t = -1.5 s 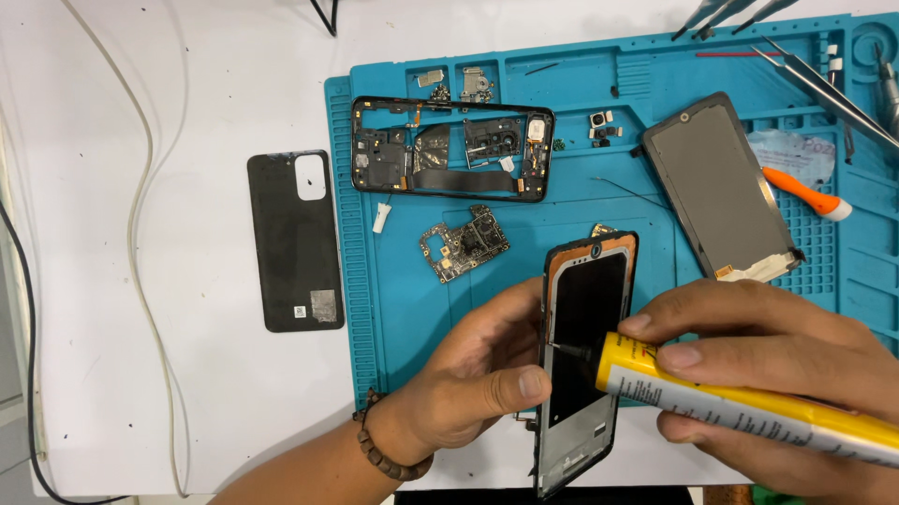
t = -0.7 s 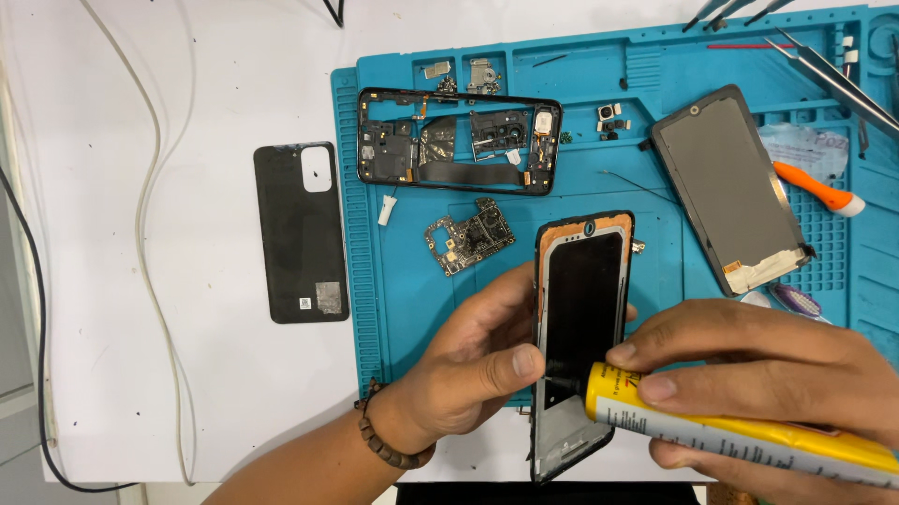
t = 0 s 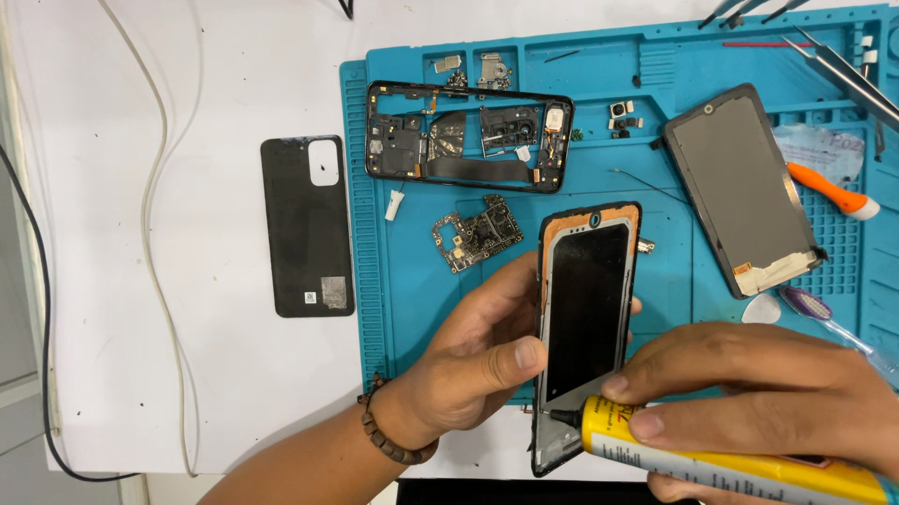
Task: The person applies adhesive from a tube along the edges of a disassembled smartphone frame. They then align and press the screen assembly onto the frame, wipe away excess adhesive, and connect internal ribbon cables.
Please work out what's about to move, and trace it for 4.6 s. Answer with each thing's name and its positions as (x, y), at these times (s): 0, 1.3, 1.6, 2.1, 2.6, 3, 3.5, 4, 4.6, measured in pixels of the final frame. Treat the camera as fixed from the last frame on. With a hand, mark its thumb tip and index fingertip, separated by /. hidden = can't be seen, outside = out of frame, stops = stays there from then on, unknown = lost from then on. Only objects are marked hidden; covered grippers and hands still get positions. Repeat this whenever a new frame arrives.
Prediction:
phone midframe with copper and silver plate: (583, 334) (477, 298) (389, 280) (508, 318) (420, 333) outside outside (410, 474) (495, 420)
yellow adhesive tube: (730, 459) (740, 235) (735, 255) (646, 248) (563, 292) (352, 362) outside (579, 459) (661, 408)
small white tube cap: (393, 205) (393, 205) (393, 205) (393, 205) (393, 205) (393, 205) (498, 228) (672, 266) (664, 307)
left hand: (540, 348)/(599, 247) (435, 348)/(552, 241) (323, 353)/(486, 211) (461, 366)/(587, 258) (492, 289)/(531, 274) outside/(167, 338) outside/(119, 486) outside/(512, 343) (423, 466)/(596, 318)
right hand: (657, 495)/(620, 420) (734, 324)/(765, 251) (747, 273)/(706, 204) (660, 295)/(638, 208) (610, 341)/(588, 280) (603, 285)/(594, 262) (386, 208)/(424, 238) (688, 297)/(670, 267) (680, 335)/(670, 306)

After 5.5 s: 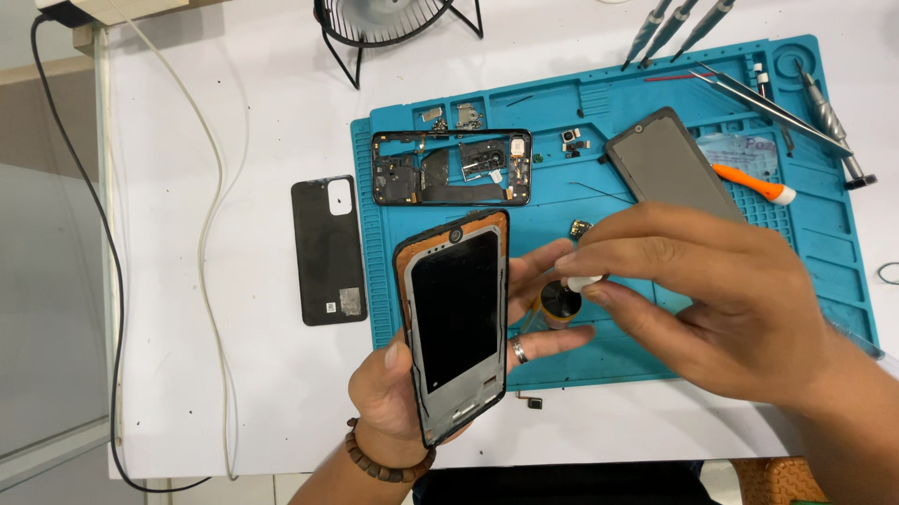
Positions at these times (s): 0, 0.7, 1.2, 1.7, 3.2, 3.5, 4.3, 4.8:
phone midframe with copper and silver plate: (455, 323) (456, 327) (456, 327) (454, 325) (475, 327) (475, 327) (458, 312) (507, 268)
yellow adhesive tube: (558, 304) (561, 311) (557, 313) (552, 310) (587, 312) (594, 318) (820, 174) (896, 126)
small white tube cap: (582, 281) (590, 279) (585, 279) (565, 296) (611, 291) (623, 300) (865, 233) outside
left hand: (412, 340)/(522, 252) (407, 346)/(527, 255) (409, 349)/(527, 260) (410, 347)/(523, 258) (435, 351)/(523, 250) (435, 352)/(536, 257) (423, 337)/(482, 230) (482, 294)/(533, 194)
right hand: (594, 288)/(565, 264) (598, 285)/(573, 252) (594, 283)/(572, 251) (578, 308)/(556, 291) (573, 305)/(571, 298) (568, 313)/(555, 316) unknown

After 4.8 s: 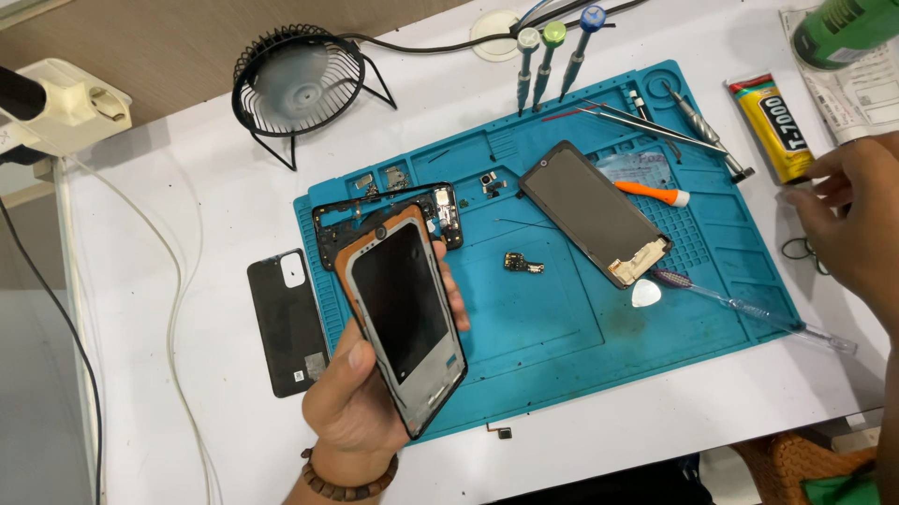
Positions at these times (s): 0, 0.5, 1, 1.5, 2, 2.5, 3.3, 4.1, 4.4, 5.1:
phone midframe with copper and silver plate: (403, 317) (389, 304) (400, 300) (407, 306) (427, 304) (444, 297) stops
small white tube cap: (804, 192) (779, 197) hidden hidden hidden hidden hidden hidden hidden hidden
black phone screen panel: (594, 213) (579, 212) (585, 209) (549, 184) (522, 226) (505, 257) (474, 276) (471, 280) (471, 283) (465, 288)
left hand: (369, 347)/(428, 245) (353, 332)/(400, 256) (361, 327)/(399, 251) (370, 336)/(410, 263) (403, 335)/(424, 267) (436, 329)/(426, 253) (446, 335)/(427, 250) (451, 340)/(430, 252) stops
right hand: (783, 190)/(818, 172) (582, 265)/(622, 200) (602, 236)/(626, 192) (565, 192)/(519, 161) (557, 242)/(503, 215) (519, 341)/(512, 227) (498, 362)/(493, 246) (492, 366)/(485, 254) stops

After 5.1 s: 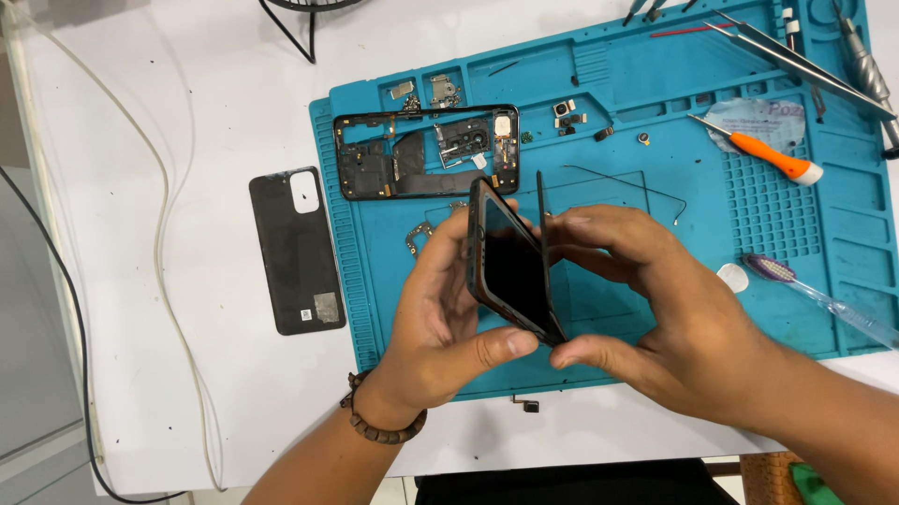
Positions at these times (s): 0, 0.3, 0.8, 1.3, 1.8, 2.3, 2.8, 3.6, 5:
phone midframe with copper and silver plate: (507, 267) (509, 265) (507, 265) (505, 267) (506, 268) (507, 271) hidden hidden (559, 261)
black phone screen panel: (546, 260) (540, 261) (543, 261) (536, 266) (527, 267) (520, 270) (538, 267) (552, 286) (559, 274)
left hand: (525, 334)/(506, 207) (530, 335)/(510, 206) (533, 336)/(513, 210) (532, 338)/(522, 217) (530, 344)/(509, 220) (533, 345)/(519, 222) (491, 317)/(472, 226) (490, 287)/(503, 254) (460, 280)/(451, 228)
right hand: (565, 365)/(576, 224) (562, 366)/(573, 225) (558, 367)/(568, 224) (554, 365)/(563, 234) (548, 364)/(554, 243) (546, 361)/(544, 251) (539, 326)/(555, 242) (610, 274)/(602, 264) (645, 260)/(651, 254)

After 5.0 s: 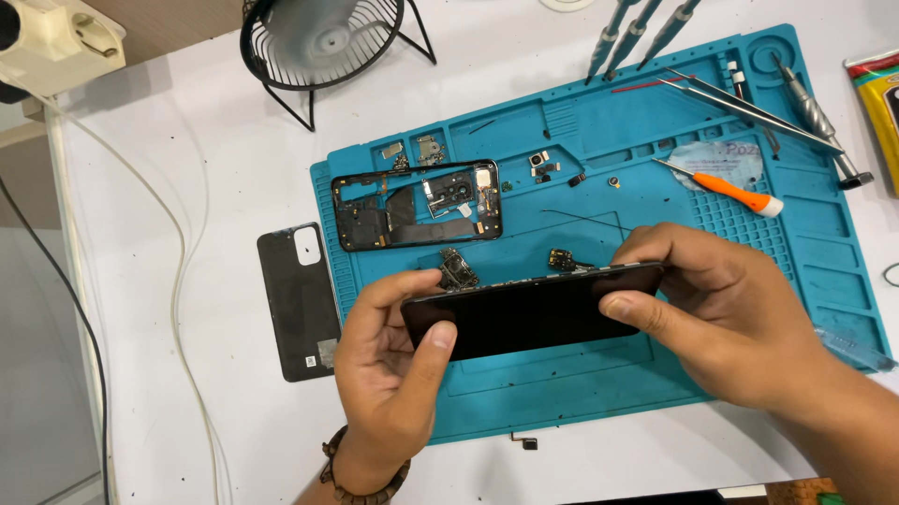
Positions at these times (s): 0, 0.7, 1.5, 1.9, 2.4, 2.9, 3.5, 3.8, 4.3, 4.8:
phone midframe with copper and silver plate: (534, 303) (542, 312) hidden hidden (536, 300) (566, 317) (472, 292) (460, 281) (456, 282) (445, 284)
black phone screen panel: (534, 316) (542, 324) (524, 286) (524, 287) (536, 313) (567, 322) hidden hidden hidden hidden
left hand: (443, 326)/(433, 278) (467, 334)/(464, 314) (478, 314)/(456, 271) (479, 318)/(454, 279) (461, 331)/(470, 311) (450, 328)/(388, 234) (471, 328)/(458, 267) (473, 326)/(432, 259) (471, 330)/(431, 271) (497, 350)/(418, 265)
right hand: (614, 298)/(620, 292) (623, 296)/(618, 303) (614, 279)/(594, 283) (611, 288)/(590, 276) (620, 278)/(609, 279) (627, 336)/(619, 314) (517, 418)/(520, 362) (560, 352)/(557, 273) (562, 348)/(551, 288) (563, 349)/(558, 320)

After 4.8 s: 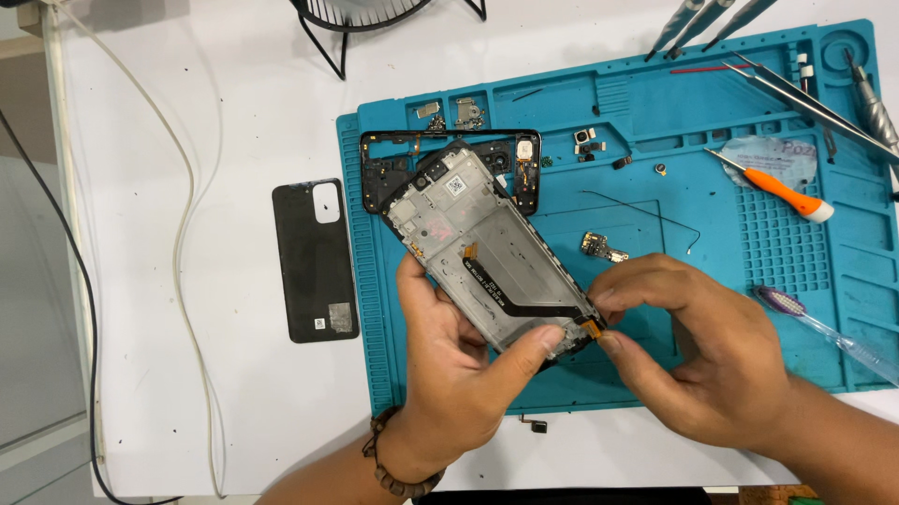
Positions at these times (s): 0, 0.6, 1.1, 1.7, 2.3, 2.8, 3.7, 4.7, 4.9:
phone midframe with copper and silver plate: (492, 252) (477, 255) (476, 252) (484, 243) (476, 251) (479, 258) (483, 266) (505, 281) (507, 281)
left hand: (546, 328)/(461, 230) (551, 323)/(438, 223) (533, 314)/(439, 218) (545, 315)/(475, 229) (542, 324)/(454, 231) (549, 332)/(455, 243) (548, 338)/(475, 260) (478, 318)/(488, 210) (479, 320)/(489, 215)
right hand: (609, 333)/(608, 303) (603, 343)/(590, 336) (593, 356)/(579, 330) (601, 360)/(569, 332) (588, 343)/(580, 310) (586, 338)/(578, 324) (585, 331)/(584, 317) (631, 343)/(604, 327) (627, 345)/(601, 330)

